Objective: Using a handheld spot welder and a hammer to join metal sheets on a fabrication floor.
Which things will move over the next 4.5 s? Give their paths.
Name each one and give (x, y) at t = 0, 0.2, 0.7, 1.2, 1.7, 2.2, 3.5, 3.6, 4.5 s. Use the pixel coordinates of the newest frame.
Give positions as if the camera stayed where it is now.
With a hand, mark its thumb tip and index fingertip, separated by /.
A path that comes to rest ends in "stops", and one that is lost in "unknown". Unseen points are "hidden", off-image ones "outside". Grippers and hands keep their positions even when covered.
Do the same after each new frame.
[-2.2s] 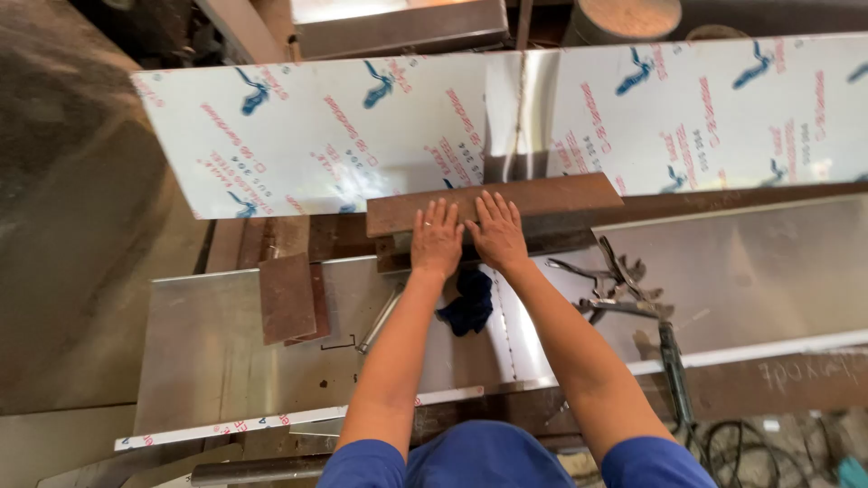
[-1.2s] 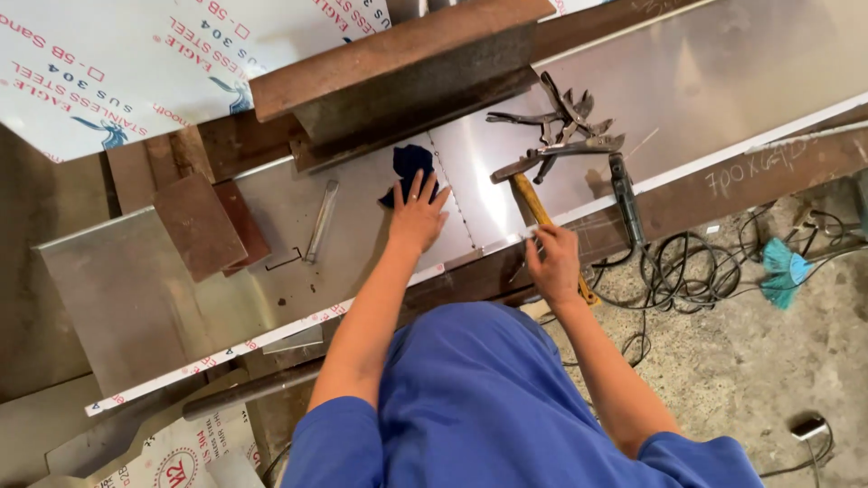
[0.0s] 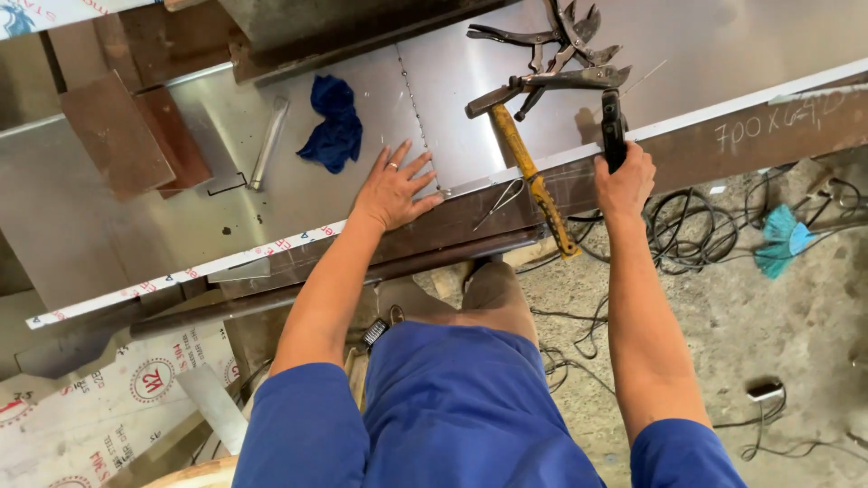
black welding electrode holder: (613, 131) (619, 134) (637, 116) (663, 195) (436, 206) (393, 177) (407, 194) (410, 195) (418, 205)
dark blue cloth: (331, 125) (331, 125) (331, 125) (331, 125) (331, 125) (331, 125) (341, 111) (395, 143) (330, 130)
left hand: (439, 201)/(433, 174) (442, 208)/(433, 180) (449, 212)/(444, 187) (436, 205)/(432, 188) (424, 199)/(423, 184) (390, 192)/(396, 178) (355, 143)/(367, 126) (392, 161)/(405, 153) (365, 153)/(351, 148)
right hand: (601, 158)/(628, 144) (605, 160)/(625, 150) (622, 151)/(637, 141) (643, 223)/(654, 224) (445, 259)/(475, 234) (412, 237)/(426, 238) (424, 249)/(438, 241) (425, 248)/(440, 242) (426, 258)/(439, 249)

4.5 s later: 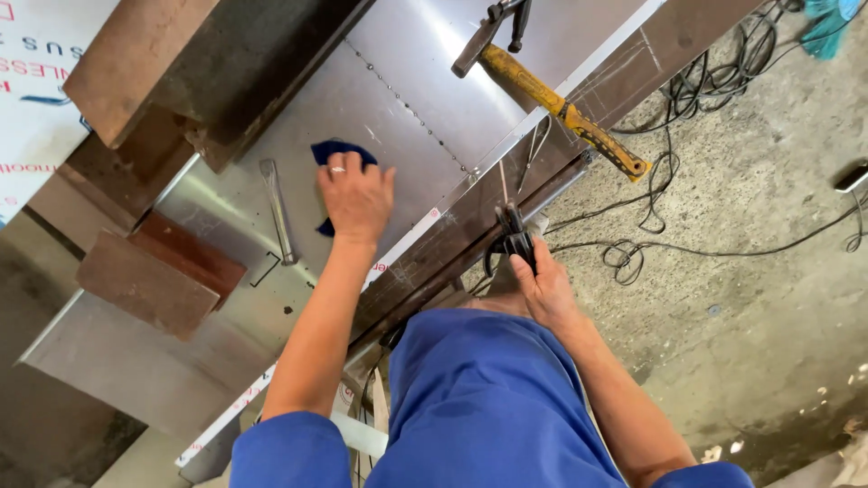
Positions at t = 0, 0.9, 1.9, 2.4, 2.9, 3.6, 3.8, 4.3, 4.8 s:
black welding electrode holder: (517, 237) (517, 221) (456, 232) (442, 219) (440, 216) (655, 150) (692, 169) (620, 312) (791, 248)
dark blue cloth: (339, 165) (348, 210) stops
left hand: (389, 172)/(370, 173) (467, 198)/(471, 160) (435, 239)/(433, 230) (426, 232)/(430, 231) (425, 229)/(431, 233) (433, 248)/(431, 246) (437, 257)/(438, 255) (442, 256)/(437, 259) (659, 283)/(649, 283)
right hand: (515, 258)/(519, 239) (520, 240)/(527, 215) (462, 251)/(475, 224) (450, 252)/(471, 207) (446, 247)/(468, 210) (612, 181)/(635, 161) (648, 203)/(663, 185) (631, 336)/(615, 303) (772, 282)/(760, 266)

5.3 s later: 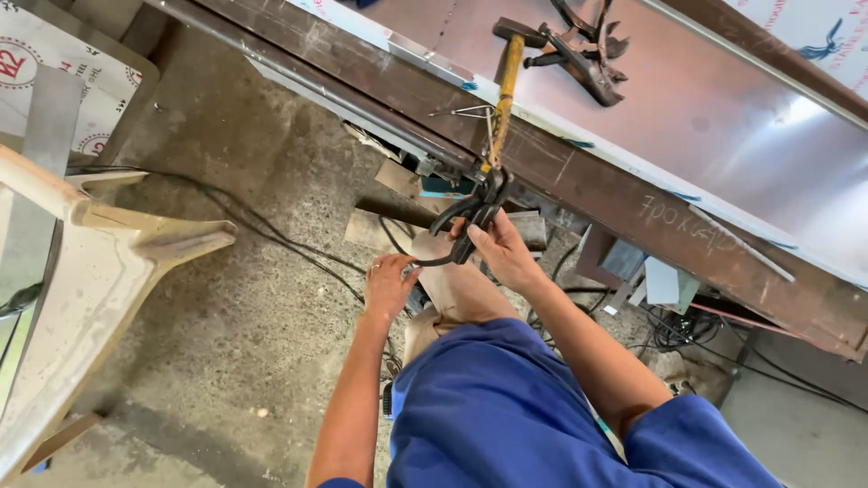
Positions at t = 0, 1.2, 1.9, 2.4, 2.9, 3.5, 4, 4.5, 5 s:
black welding electrode holder: (481, 210) outside outside outside outside outside outside outside outside
left hand: (421, 272)/(412, 265) (510, 61)/(491, 82) (560, 163)/(528, 155) (576, 155)/(563, 162) (465, 138)/(465, 148) (520, 17)/(510, 22) (529, 20)/(497, 17) outside/(453, 4) outside
right hand: (472, 229)/(466, 209) outside outside outside outside outside outside outside outside

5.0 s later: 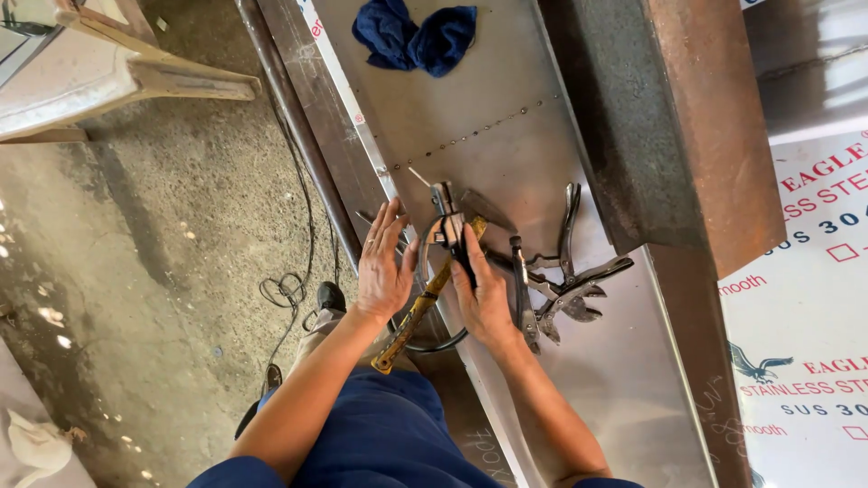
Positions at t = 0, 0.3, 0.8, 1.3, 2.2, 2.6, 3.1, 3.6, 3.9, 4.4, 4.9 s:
black welding electrode holder: (453, 230) (441, 231) (432, 229) stops
left hand: (415, 240)/(406, 214) (405, 245)/(399, 208) (399, 239)/(406, 211) stops
right hand: (455, 264)/(472, 225) (445, 266)/(457, 226) (439, 268)/(449, 225) stops

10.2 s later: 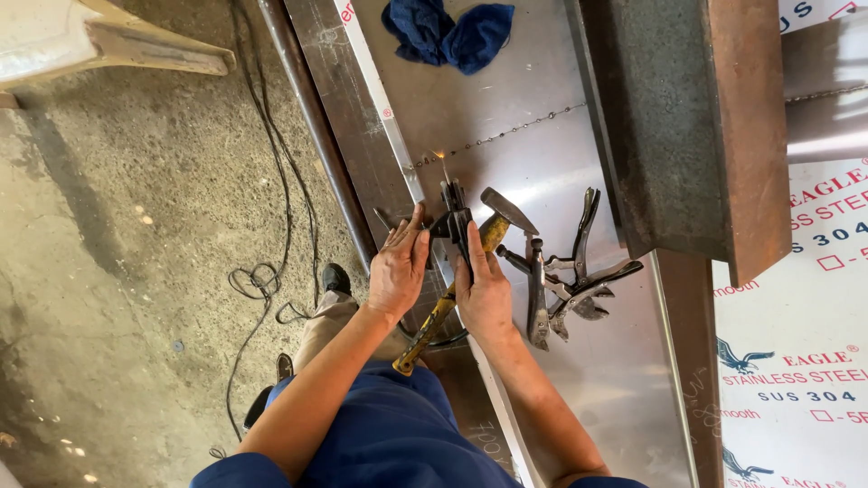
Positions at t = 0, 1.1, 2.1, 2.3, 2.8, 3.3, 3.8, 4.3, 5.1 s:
black welding electrode holder: (458, 224) (468, 218) (468, 216) (468, 215) (467, 210) (470, 207) (480, 196) (472, 189) (472, 182)
left hand: (427, 234)/(419, 206) (434, 228)/(421, 203) (435, 224)/(421, 205) (435, 224)/(422, 203) (435, 221)/(422, 199) (436, 219)/(427, 199) (438, 209)/(431, 201) (439, 198)/(443, 181) (439, 189)/(442, 181)
right hand: (461, 261)/(475, 223) (465, 258)/(483, 220) (464, 256)/(484, 218) (465, 256)/(486, 220) (465, 254)/(484, 216) (465, 250)/(485, 212) (469, 237)/(495, 201) (462, 227)/(489, 193) (461, 225)/(486, 188)

